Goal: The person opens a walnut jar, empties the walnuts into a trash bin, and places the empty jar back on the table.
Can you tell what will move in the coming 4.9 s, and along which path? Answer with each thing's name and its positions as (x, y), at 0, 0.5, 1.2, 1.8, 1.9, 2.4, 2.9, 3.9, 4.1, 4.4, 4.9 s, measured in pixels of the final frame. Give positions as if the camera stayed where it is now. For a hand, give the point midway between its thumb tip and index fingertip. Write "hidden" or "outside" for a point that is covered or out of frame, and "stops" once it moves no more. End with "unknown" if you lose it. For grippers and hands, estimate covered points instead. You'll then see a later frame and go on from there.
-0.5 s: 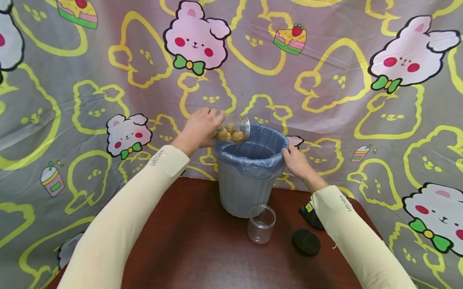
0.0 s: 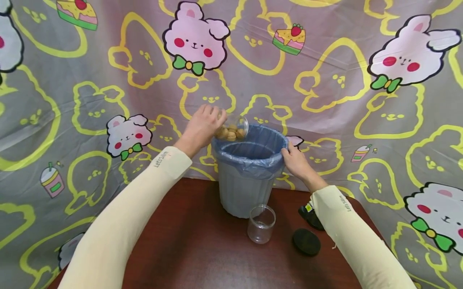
tall clear plastic jar: (229, 128) (227, 130) (230, 132) (228, 131) (228, 131) (229, 130) (227, 130) (229, 124) (226, 129) (240, 132) (235, 120)
bunch of brown walnuts: (229, 133) (227, 135) (229, 138) (229, 137) (229, 140) (240, 154) hidden hidden hidden hidden hidden
left hand: (217, 119) (215, 120) (220, 121) (215, 123) (215, 124) (218, 118) (218, 118) (220, 116) (216, 123) (231, 118) (223, 119)

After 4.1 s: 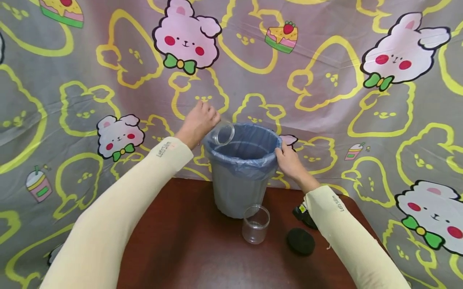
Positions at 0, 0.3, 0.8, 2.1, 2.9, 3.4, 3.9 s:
tall clear plastic jar: (218, 128) (233, 132) (227, 120) (169, 135) (179, 186) (186, 196) (185, 199)
left hand: (209, 123) (223, 118) (215, 118) (167, 146) (178, 193) (186, 203) (185, 207)

